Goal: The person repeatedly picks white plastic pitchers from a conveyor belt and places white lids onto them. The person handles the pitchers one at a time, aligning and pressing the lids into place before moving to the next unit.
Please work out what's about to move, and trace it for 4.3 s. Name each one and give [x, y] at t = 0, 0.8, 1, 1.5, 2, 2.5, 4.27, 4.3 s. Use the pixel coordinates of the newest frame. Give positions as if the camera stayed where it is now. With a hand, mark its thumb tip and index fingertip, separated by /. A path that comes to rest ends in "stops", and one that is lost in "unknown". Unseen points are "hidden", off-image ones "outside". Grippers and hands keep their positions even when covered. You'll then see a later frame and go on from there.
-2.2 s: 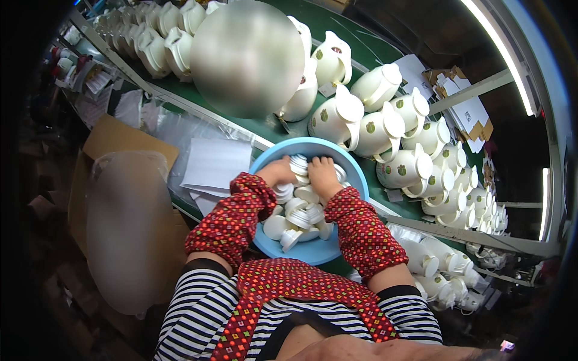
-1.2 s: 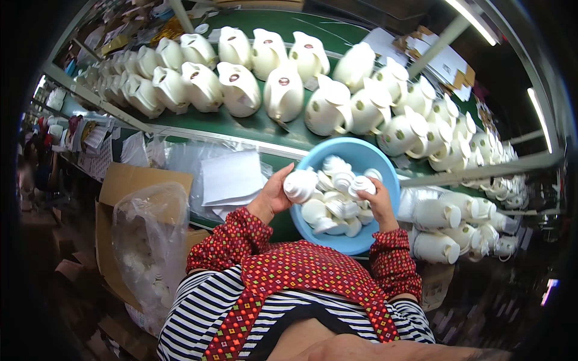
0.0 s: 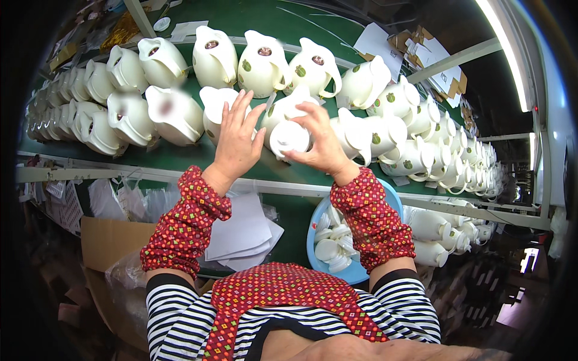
white round lid: [289, 139] [301, 113] stops
white round lid: hidden hidden [349, 201] [349, 198] [358, 125] [270, 47] [280, 50] [280, 50]
white round lid: hidden hidden hidden hidden [360, 224] [164, 103] [175, 106] [175, 106]
left hand: [260, 131]/[262, 106] [302, 200]/[313, 186] [331, 234]/[339, 219] [325, 226]/[330, 211] [354, 235]/[360, 215] [167, 126]/[167, 92] [194, 119]/[180, 100] [229, 147]/[223, 126]
right hand: [289, 155]/[295, 123] [346, 101]/[342, 81] [359, 193]/[365, 182] [340, 204]/[353, 187] [347, 142]/[359, 106] [275, 51]/[269, 44] [368, 216]/[382, 204] [365, 212]/[378, 201]

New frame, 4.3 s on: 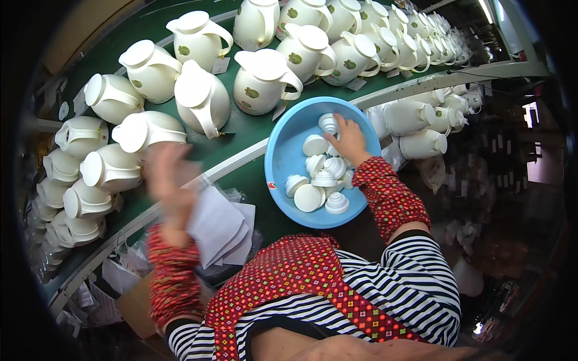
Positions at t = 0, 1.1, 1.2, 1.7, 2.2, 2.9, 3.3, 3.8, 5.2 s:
white round lid: hidden hidden [316, 167] [65, 243] [77, 203] stops
white round lid: hidden hidden hidden [293, 133] [49, 144] [65, 130] stops
white round lid: hidden hidden hidden [306, 163] [59, 154] [51, 120] [61, 138] [101, 83] [102, 82]
left hand: [146, 171]/[127, 160] [314, 179]/[304, 172] [313, 177]/[301, 168] [67, 237]/[73, 241] [51, 236]/[61, 242] [46, 224]/[51, 232] [38, 220]/[37, 234] [118, 134]/[101, 117] [143, 108]/[135, 104]
right hand: [327, 136]/[335, 117] [280, 167]/[277, 152] [282, 165]/[280, 150] [276, 147]/[281, 145] [39, 161]/[58, 146] [47, 130]/[50, 112] [69, 139]/[63, 129] [104, 95]/[99, 69] [101, 92]/[98, 67]

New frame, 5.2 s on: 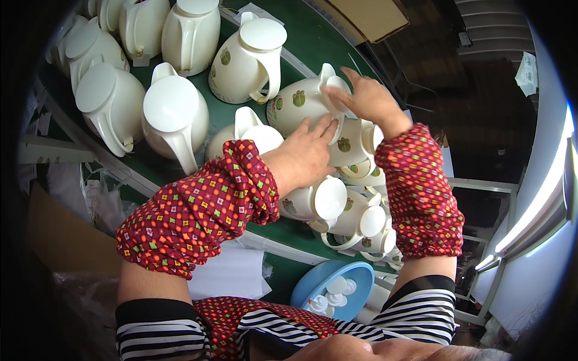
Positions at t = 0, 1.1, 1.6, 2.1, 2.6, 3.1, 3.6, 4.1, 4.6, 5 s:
left hand: [330, 172]/[320, 149] [329, 174]/[314, 155] [328, 176]/[313, 160] [332, 170]/[332, 143] [340, 160]/[347, 147] [342, 160]/[347, 147] [344, 158]/[347, 147] [346, 156]/[351, 147] [342, 156]/[350, 145] [338, 159]/[349, 146]
right hand: [328, 98]/[345, 74] [324, 100]/[343, 84] [319, 94]/[349, 87] [364, 132]/[382, 124] [372, 156]/[372, 127] [368, 145]/[380, 125] [369, 148]/[377, 124] [368, 155]/[374, 126] [369, 154]/[375, 125] [363, 140]/[382, 139]

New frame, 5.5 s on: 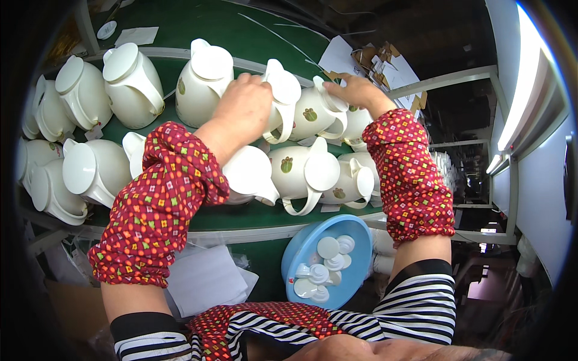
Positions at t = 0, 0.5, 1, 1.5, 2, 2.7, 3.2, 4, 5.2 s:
white round lid: [365, 181] [365, 181] [365, 181] [365, 181] [365, 181] [365, 181] [365, 181] hidden [328, 163]
white round lid: [332, 96] [335, 99] [337, 100] [336, 100] [337, 99] [339, 99] [336, 101] [344, 101] [304, 116]
white plastic pitcher: [348, 183] [348, 183] [348, 183] [348, 183] [348, 183] [348, 183] [348, 183] [348, 183] [307, 168]
left hand: [260, 110]/[264, 101] [336, 154]/[323, 122] [337, 158]/[323, 127] [339, 158]/[325, 132] [340, 157]/[323, 132] [340, 158]/[324, 135] [341, 157]/[324, 134] [345, 154]/[331, 135] [319, 207]/[306, 202]
right hand: [321, 82]/[341, 76] [343, 114]/[320, 91] [325, 99]/[343, 82] [343, 115]/[327, 90] [334, 115]/[334, 85] [330, 110]/[332, 84] [326, 111]/[330, 86] [333, 92]/[353, 88] [326, 182]/[332, 145]

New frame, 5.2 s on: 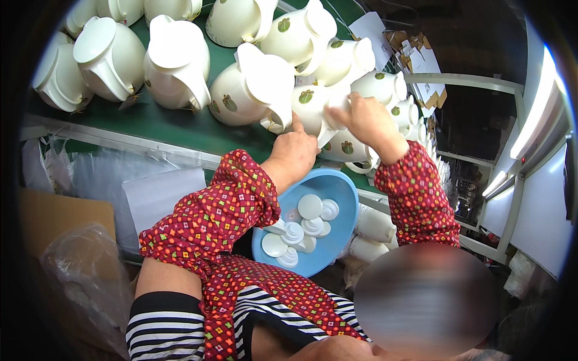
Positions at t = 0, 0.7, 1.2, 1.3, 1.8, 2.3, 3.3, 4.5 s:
white round lid: [338, 108] [346, 112] [345, 110] [350, 118] [343, 106] [286, 90] [291, 94] [283, 85]
white plastic pitcher: [314, 110] [325, 116] [326, 115] [333, 120] [318, 114] [265, 100] [272, 100] [263, 100]
left hand: [317, 152]/[304, 145] [322, 152]/[315, 148] [323, 152]/[313, 143] [324, 153]/[315, 146] [322, 153]/[310, 146] [278, 134]/[253, 93] [281, 126]/[261, 80] [269, 139]/[253, 103]
right hand: [331, 124]/[347, 92] [340, 124]/[353, 101] [336, 121]/[352, 96] [339, 128]/[349, 96] [328, 106]/[352, 107] [280, 114]/[291, 68] [286, 115]/[285, 73] [260, 95]/[284, 54]

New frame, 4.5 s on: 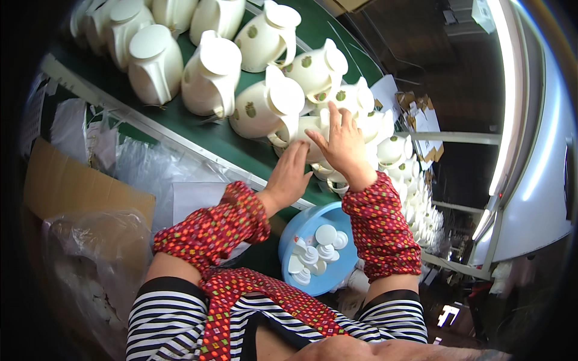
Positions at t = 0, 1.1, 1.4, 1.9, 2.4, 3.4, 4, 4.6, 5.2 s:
white round lid: [329, 129] [291, 97] [292, 98] [291, 100] [292, 100] [291, 101] [294, 101] [300, 103] [299, 105]
white plastic pitcher: [312, 137] [277, 106] [276, 106] [276, 108] [277, 109] [280, 110] [281, 110] stops
left hand: [307, 169]/[302, 138] [280, 128]/[265, 84] [279, 129]/[264, 85] [281, 130]/[266, 86] [283, 131]/[268, 88] [284, 134]/[270, 89] [285, 135]/[271, 90] stops
right hand: [311, 133]/[332, 106] [278, 104]/[302, 87] [284, 111]/[310, 86] [298, 117]/[278, 95] [294, 114]/[281, 92] [281, 114]/[300, 87] [292, 115]/[297, 90] [295, 121]/[290, 88] [308, 122]/[293, 83]

